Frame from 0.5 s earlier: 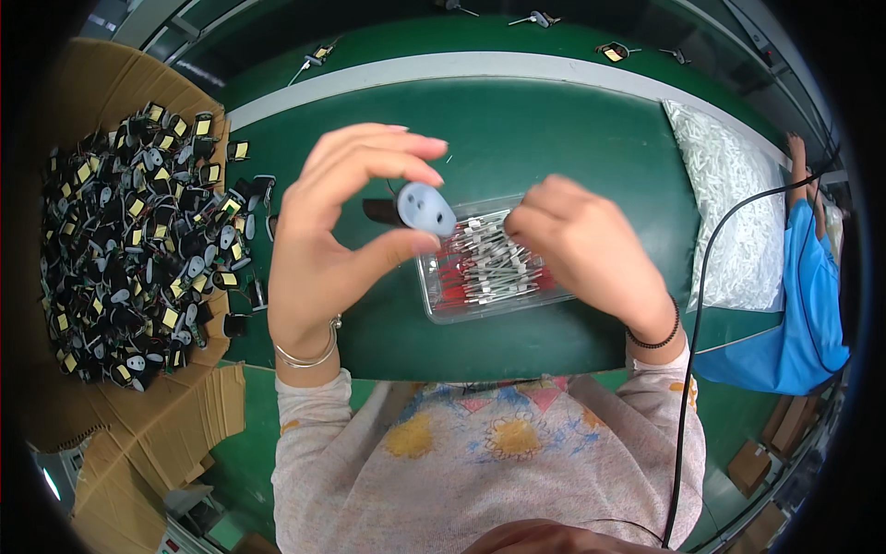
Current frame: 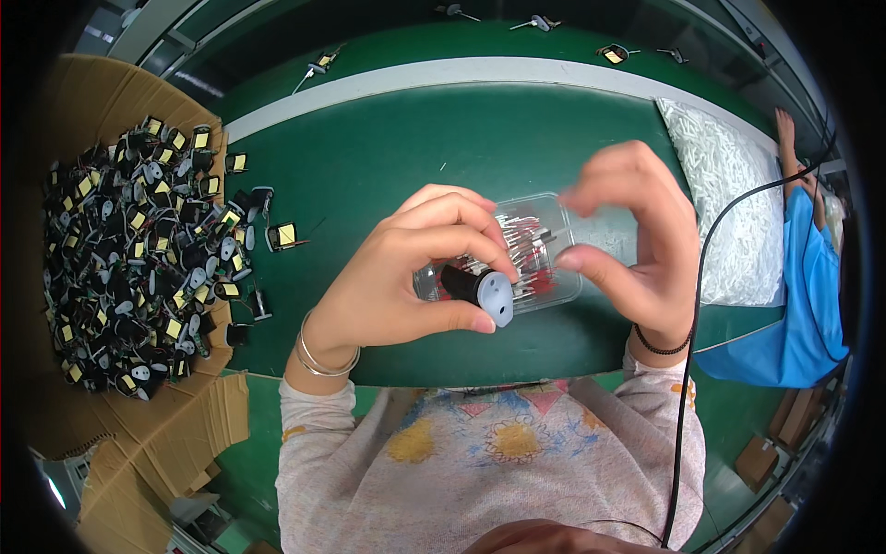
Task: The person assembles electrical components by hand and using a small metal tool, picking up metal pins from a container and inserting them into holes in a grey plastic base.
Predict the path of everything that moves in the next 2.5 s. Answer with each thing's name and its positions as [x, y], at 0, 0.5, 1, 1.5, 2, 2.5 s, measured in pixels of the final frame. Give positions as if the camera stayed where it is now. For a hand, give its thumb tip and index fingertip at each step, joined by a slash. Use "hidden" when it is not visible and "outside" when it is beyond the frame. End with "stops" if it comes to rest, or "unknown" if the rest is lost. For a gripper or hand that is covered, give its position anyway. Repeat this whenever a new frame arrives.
black coil component with grey oval plastic base: [483, 292] [475, 244] [491, 272] [483, 272] [478, 270] [476, 267]
white-sleeved metal pin with red wires: hidden [643, 227] [599, 269] [582, 312] [563, 327] [553, 324]
left hand: [488, 342]/[499, 279] [501, 298]/[486, 225] [516, 287]/[496, 243] [508, 283]/[485, 238] [503, 276]/[477, 238] [498, 274]/[475, 238]
right hand: [562, 253]/[566, 214] [631, 242]/[653, 201] [584, 287]/[615, 254] [564, 322]/[603, 293] [550, 349]/[582, 318] [546, 346]/[570, 312]

